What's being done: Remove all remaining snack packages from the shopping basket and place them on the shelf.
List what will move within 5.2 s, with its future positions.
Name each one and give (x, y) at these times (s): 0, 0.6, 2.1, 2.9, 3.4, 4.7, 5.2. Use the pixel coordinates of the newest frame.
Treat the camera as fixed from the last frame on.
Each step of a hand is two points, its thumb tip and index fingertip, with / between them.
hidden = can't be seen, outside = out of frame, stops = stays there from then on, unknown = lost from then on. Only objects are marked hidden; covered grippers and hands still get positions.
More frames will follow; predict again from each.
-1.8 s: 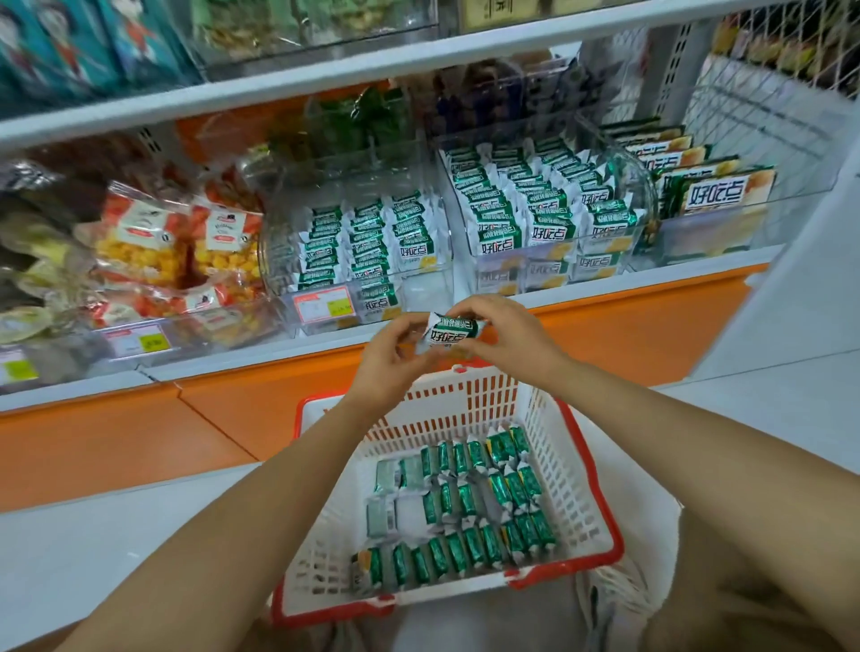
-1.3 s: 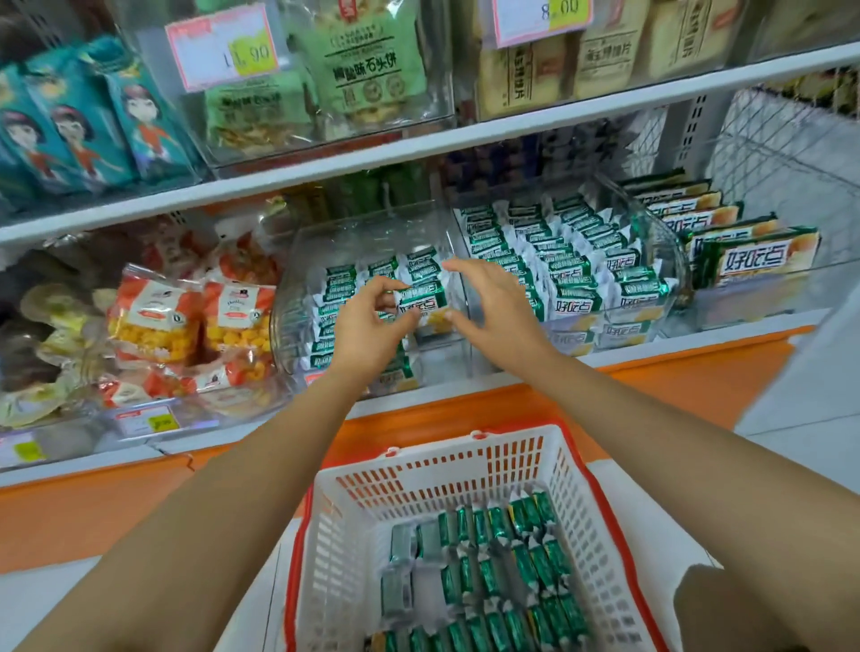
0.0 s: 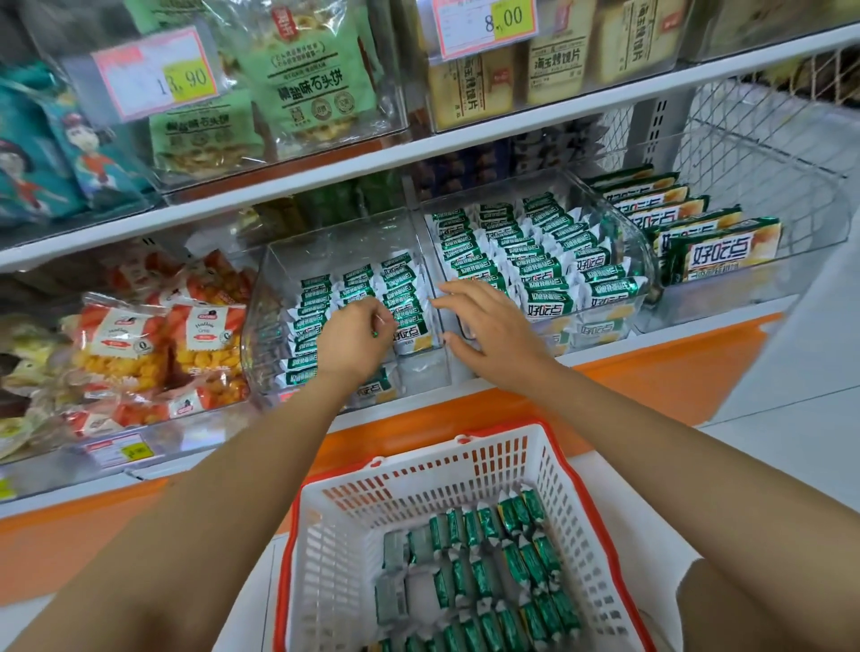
green and white snack packet: (489, 524) (489, 524) (481, 527) (456, 450) (413, 375) (412, 347) (413, 356)
left hand: (391, 320)/(388, 326) (473, 461)/(474, 461) (462, 512)/(463, 515) (418, 459)/(430, 447) (410, 379)/(390, 370) (404, 353)/(389, 338) (405, 346)/(392, 338)
right hand: (444, 328)/(435, 303) (516, 432)/(506, 413) (523, 460)/(520, 427) (465, 461)/(459, 430) (423, 375)/(418, 333) (438, 325)/(427, 300) (442, 328)/(430, 301)

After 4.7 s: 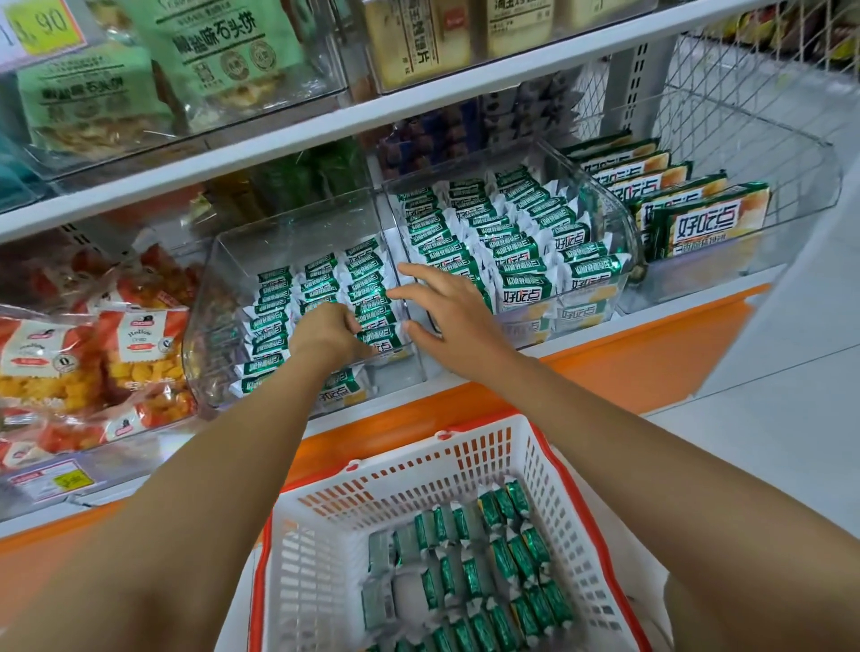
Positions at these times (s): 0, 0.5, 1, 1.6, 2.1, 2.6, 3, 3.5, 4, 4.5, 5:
green and white snack packet: (489, 509) (489, 509) (489, 509) (489, 509) (491, 508) (491, 501) (482, 479) (441, 444) (365, 360) (374, 345) (386, 365)
left hand: (373, 349)/(355, 334) (372, 341)/(357, 334) (425, 402)/(426, 405) (467, 496)/(464, 491) (487, 498)/(483, 486) (474, 490)/(476, 484) (447, 464)/(452, 460) (398, 452)/(408, 427) (360, 356)/(353, 341) (379, 344)/(370, 329) (372, 341)/(368, 348)
right hand: (405, 318)/(391, 291) (409, 322)/(394, 292) (479, 393)/(464, 379) (519, 449)/(514, 415) (520, 453)/(514, 423) (523, 457)/(517, 431) (490, 508)/(488, 450) (443, 446)/(429, 416) (402, 345)/(393, 314) (391, 326)/(381, 299) (400, 333)/(387, 308)

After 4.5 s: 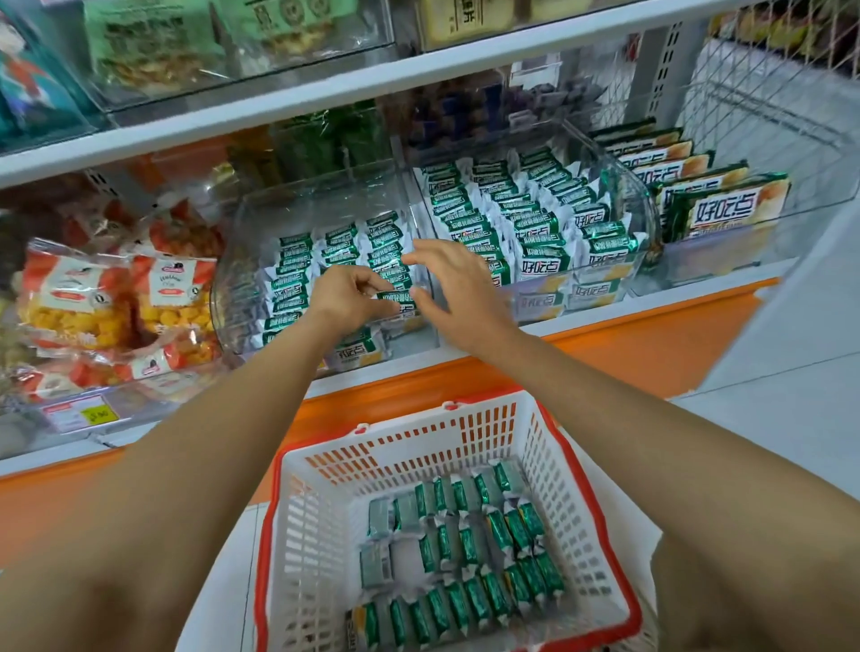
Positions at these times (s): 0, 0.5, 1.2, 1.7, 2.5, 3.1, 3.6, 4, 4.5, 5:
green and white snack packet: (394, 308) (404, 331) stops
green and white snack packet: (499, 530) (499, 530) (499, 530) (499, 530) (482, 531) (485, 439) (440, 385) (410, 295) (392, 298) (394, 310)
left hand: (398, 308)/(390, 293) (391, 305)/(386, 311) (446, 391)/(442, 404) (479, 493)/(478, 500) (477, 504)/(481, 510) (458, 444)/(465, 445) (404, 393)/(414, 396) (350, 364)/(344, 323) (351, 323)/(344, 290) (369, 327)/(372, 300)
right hand: (414, 286)/(405, 261) (422, 293)/(410, 270) (507, 376)/(495, 363) (529, 422)/(522, 395) (529, 436)/(521, 416) (492, 453)/(484, 421) (448, 392)/(440, 358) (413, 296)/(407, 267) (386, 301)/(383, 287) (420, 317)/(392, 301)

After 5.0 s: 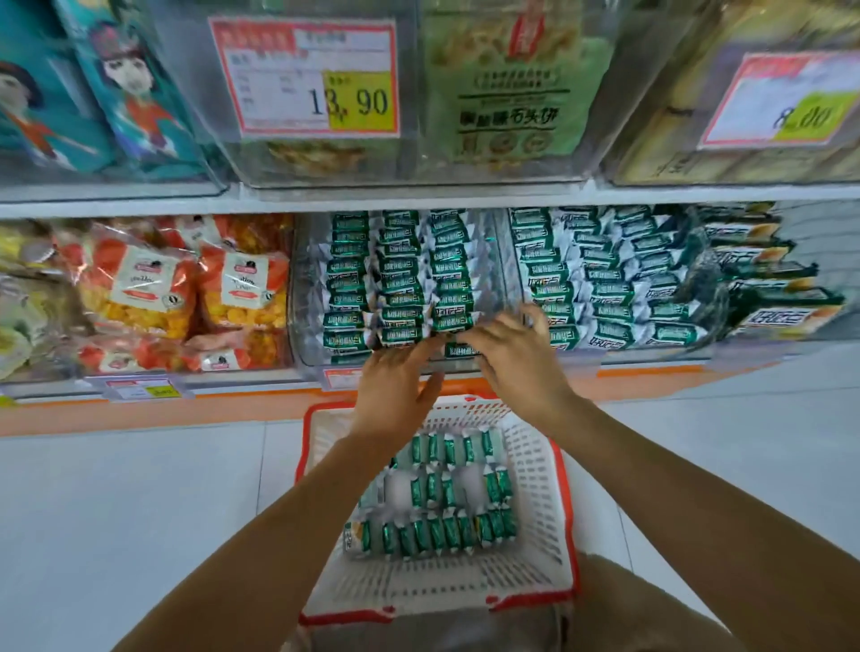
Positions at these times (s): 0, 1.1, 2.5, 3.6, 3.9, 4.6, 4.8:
left hand: (438, 369)/(441, 335) (430, 327)/(430, 327) (440, 377)/(445, 344) (344, 473)/(350, 448) (327, 474)/(306, 439) stops
right hand: (483, 362)/(461, 343) (483, 338)/(463, 329) (470, 394)/(471, 338) (414, 445)/(403, 428) (392, 456)/(386, 431) (398, 470)/(393, 435) (399, 472)/(397, 438)

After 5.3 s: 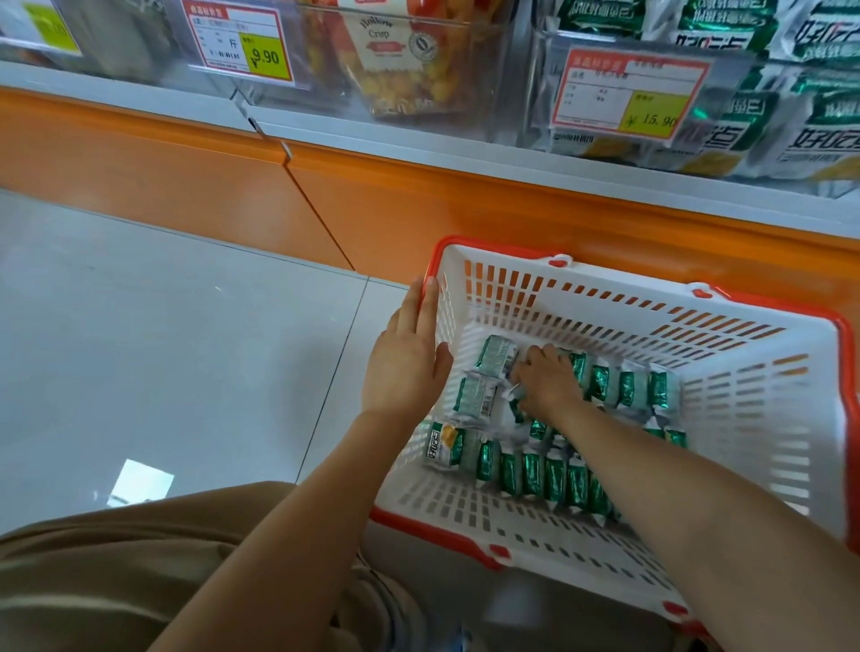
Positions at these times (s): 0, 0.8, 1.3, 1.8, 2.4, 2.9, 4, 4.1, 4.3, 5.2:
green and white snack packet: (521, 397) (542, 313) (580, 296) outside outside outside outside stops
left hand: (443, 335)/(426, 274) (562, 302)/(561, 313) (579, 341)/(581, 318) (638, 65)/(603, 12) outside outside (493, 172)/(505, 97) (464, 245)/(471, 192) (434, 331)/(432, 286) (431, 360)/(413, 307)
right hand: (525, 398)/(517, 376) (551, 351)/(560, 305) (620, 333)/(630, 281) (759, 18)/outside outside outside outside (575, 41)/(551, 49) (497, 267)/(485, 268) (489, 366)/(505, 330)

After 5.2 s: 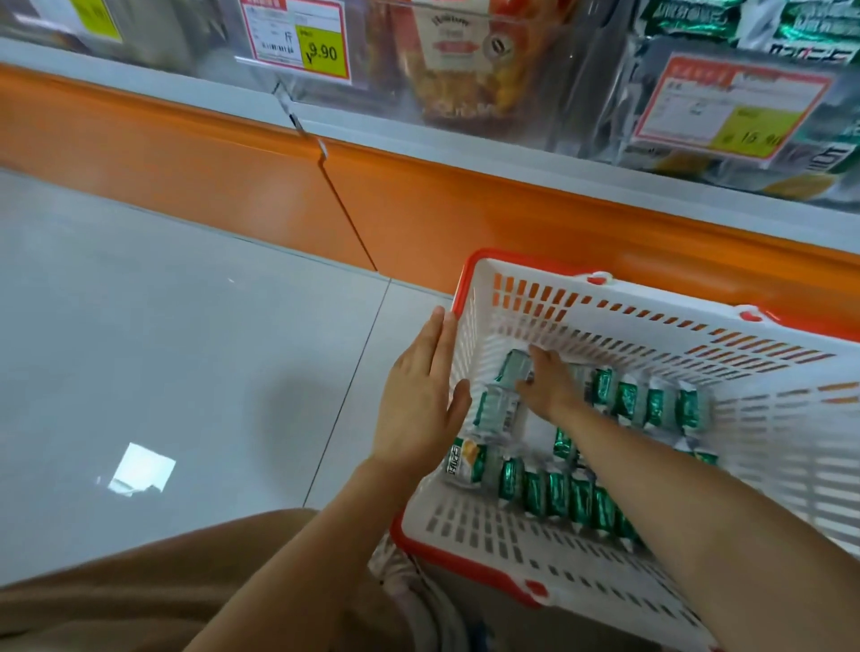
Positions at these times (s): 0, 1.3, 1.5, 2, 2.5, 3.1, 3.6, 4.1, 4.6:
green and white snack packet: (515, 368) (584, 309) (652, 254) outside outside outside outside outside hidden
left hand: (465, 375)/(447, 317) (580, 325)/(575, 297) (669, 263)/(643, 237) outside outside outside (604, 199)/(590, 92) (474, 368)/(467, 308) (468, 385)/(454, 326)
right hand: (513, 378)/(531, 341) (623, 335)/(628, 311) (686, 278)/(710, 202) outside outside outside outside (546, 327)/(538, 322) (502, 405)/(508, 381)

